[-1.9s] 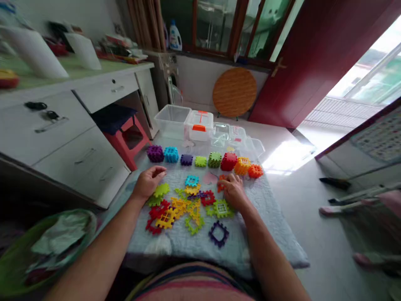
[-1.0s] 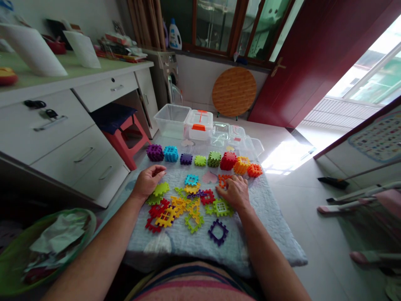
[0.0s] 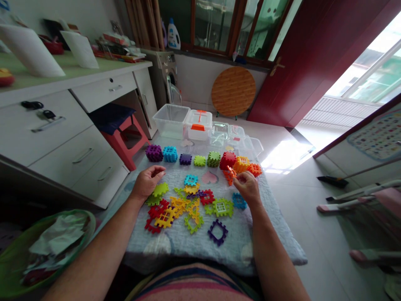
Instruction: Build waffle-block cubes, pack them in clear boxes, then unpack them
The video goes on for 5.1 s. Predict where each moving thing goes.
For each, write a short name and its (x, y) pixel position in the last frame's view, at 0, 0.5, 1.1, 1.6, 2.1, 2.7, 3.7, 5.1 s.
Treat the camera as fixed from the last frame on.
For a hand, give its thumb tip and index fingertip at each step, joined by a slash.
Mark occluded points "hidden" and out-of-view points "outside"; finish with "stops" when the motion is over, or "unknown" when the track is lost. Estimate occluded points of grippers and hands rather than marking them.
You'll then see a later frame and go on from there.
orange triangular waffle piece: (230, 176) (229, 177) (230, 177) (227, 176) (259, 165) (256, 166) stops
blue square waffle piece: (239, 201) (239, 201) (239, 201) (239, 201) (239, 201) (239, 201) (222, 186) (169, 151)
right hand: (234, 179)/(237, 181) (228, 180)/(231, 183) (229, 181)/(232, 184) (230, 181)/(233, 184) (260, 169)/(263, 173) (255, 175)/(256, 179) (222, 189)/(220, 184) (187, 185)/(185, 167)

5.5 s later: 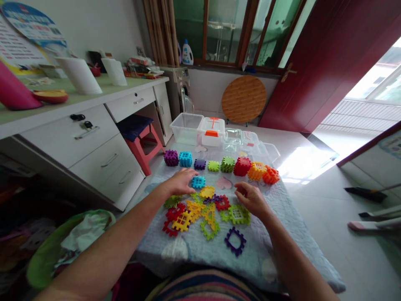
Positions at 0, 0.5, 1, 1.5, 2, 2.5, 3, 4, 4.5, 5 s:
blue square waffle piece: (198, 182) (199, 182) (201, 182) (186, 151) (187, 152) stops
yellow lattice square waffle piece: (183, 221) (183, 221) (183, 221) (183, 221) (183, 221) (183, 221) (181, 218) (188, 201) stops
red square waffle frame: (175, 212) (175, 212) (175, 212) (175, 212) (175, 212) (175, 212) (178, 210) (183, 198) stops
red square waffle frame: (171, 227) (171, 227) (171, 227) (171, 227) (171, 227) (171, 227) (176, 224) (181, 205) stops
red patterned square waffle piece: (222, 202) (222, 202) (222, 202) (222, 202) (222, 202) (222, 202) (222, 202) (222, 201) (223, 193) (222, 193)
purple triangular waffle piece: (211, 200) (211, 200) (211, 200) (211, 200) (211, 200) (211, 200) (211, 200) (211, 200) (218, 192) (216, 192)
purple square waffle frame: (235, 242) (235, 242) (235, 242) (235, 242) (235, 242) (235, 242) (235, 242) (238, 240) (234, 225) (230, 211)
lime lattice square waffle piece: (238, 214) (238, 214) (238, 214) (238, 214) (238, 214) (238, 214) (238, 214) (240, 212) (240, 202) (238, 201)
left hand: (193, 192)/(199, 176) (195, 190)/(198, 179) (196, 190)/(200, 179) (182, 159)/(186, 150) (183, 164)/(188, 152) (188, 174)/(193, 156) (183, 237)/(187, 198) (246, 259)/(249, 236) (237, 225)/(243, 214) (205, 189)/(209, 188)

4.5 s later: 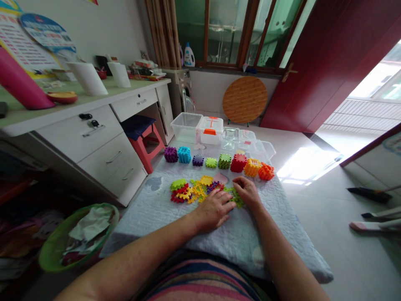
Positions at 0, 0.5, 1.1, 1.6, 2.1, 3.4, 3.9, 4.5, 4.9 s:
solid yellow square waffle piece: (206, 181) (206, 181) (206, 181) (206, 181) (206, 181) (213, 174) (209, 175) (209, 170) (215, 177)
yellow lattice square waffle piece: (185, 194) (186, 194) (187, 194) (185, 192) (194, 188) (207, 194) stops
purple triangular waffle piece: (213, 186) (212, 186) (212, 186) (212, 186) (212, 186) (212, 186) (212, 182) (207, 180) hidden
purple square waffle frame: (228, 216) (225, 204) stops
left hand: (230, 216)/(236, 206) (202, 184)/(206, 183) (185, 202)/(190, 184) (182, 197)/(185, 184) (189, 195)/(191, 184) (212, 172)/(214, 174) (206, 179)/(211, 173) (205, 177)/(213, 166) (211, 186)/(221, 173)

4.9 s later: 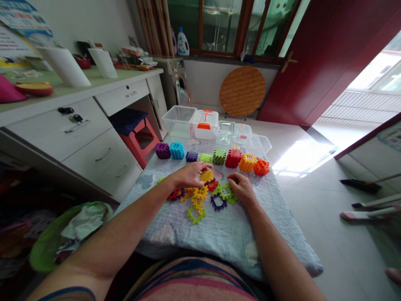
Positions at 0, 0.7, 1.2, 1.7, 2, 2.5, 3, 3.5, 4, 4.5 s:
solid yellow square waffle piece: (206, 176) (203, 191) (213, 187) (220, 182) (227, 178) (227, 175) (228, 177) (243, 166) (249, 156) (249, 156)
yellow lattice square waffle piece: (200, 192) (202, 194) (213, 190) (220, 185) (227, 180) (227, 176) (228, 178) (243, 167) (249, 158) (249, 157)
left hand: (204, 183)/(214, 169) (200, 198)/(212, 183) (210, 194)/(223, 170) (203, 186)/(210, 167) (174, 175)/(172, 171) (172, 176)/(173, 174) stops
right hand: (229, 181)/(227, 181) (230, 181)/(227, 181) (215, 195)/(215, 177) (223, 191)/(222, 180) (228, 183)/(231, 175) (223, 179)/(229, 174) (224, 181)/(231, 177) (239, 171)/(242, 162) (250, 162)/(248, 153) (250, 162)/(248, 152)

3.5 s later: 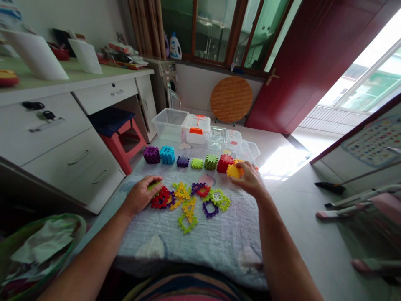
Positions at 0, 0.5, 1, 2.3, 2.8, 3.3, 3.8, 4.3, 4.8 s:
solid yellow square waffle piece: (234, 171) (240, 162) stops
yellow lattice square waffle piece: (234, 173) (240, 164) (240, 163) hidden hidden hidden hidden hidden hidden
solid lime square waffle piece: (153, 186) (153, 186) (153, 186) (153, 186) (153, 191) (165, 190) (188, 165) (200, 161) (200, 162)
left hand: (164, 184)/(162, 181) (163, 184)/(161, 181) (163, 185)/(161, 181) (156, 194)/(160, 172) (159, 199)/(162, 182) (173, 198)/(175, 181) (190, 175)/(194, 160) (199, 169)/(205, 153) (196, 171)/(202, 157)
right hand: (231, 177)/(233, 168) (240, 167)/(239, 159) (241, 167)/(239, 158) (222, 187)/(220, 185) stops

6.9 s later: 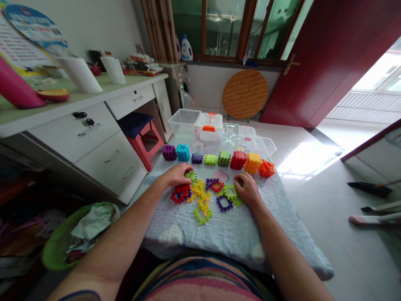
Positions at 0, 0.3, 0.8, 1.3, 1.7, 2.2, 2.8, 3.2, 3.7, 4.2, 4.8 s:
green square waffle piece: (190, 176) (192, 172) (221, 154) (226, 154) stops
red patterned square waffle piece: (217, 186) (217, 186) (217, 186) (217, 186) (217, 186) (217, 186) (218, 185) (213, 176) (220, 189) stops
lime lattice square waffle piece: (231, 191) (231, 191) (231, 191) (231, 191) (231, 191) (237, 183) stops
lime triangular waffle piece: (223, 191) (223, 191) (223, 191) (223, 191) (223, 191) (223, 191) (226, 188) (222, 186) (239, 176) (238, 183) (237, 181)
left hand: (190, 182)/(194, 173) (193, 178)/(195, 168) (219, 161)/(224, 151) (223, 159)/(231, 149) (203, 176)/(206, 165) (190, 193)/(190, 178) (216, 191)/(225, 180) (216, 183)/(220, 173) (218, 192)/(218, 194) (185, 166)/(185, 166) (180, 169)/(180, 169)
right hand: (236, 183)/(234, 181) (236, 182)/(234, 181) (236, 183)/(234, 181) (236, 182)/(234, 181) (234, 192)/(231, 181) (238, 189)/(237, 178) (221, 190)/(221, 181) (223, 190)/(222, 178) (243, 177)/(241, 177) (238, 189)/(235, 183) (241, 190)/(235, 176)

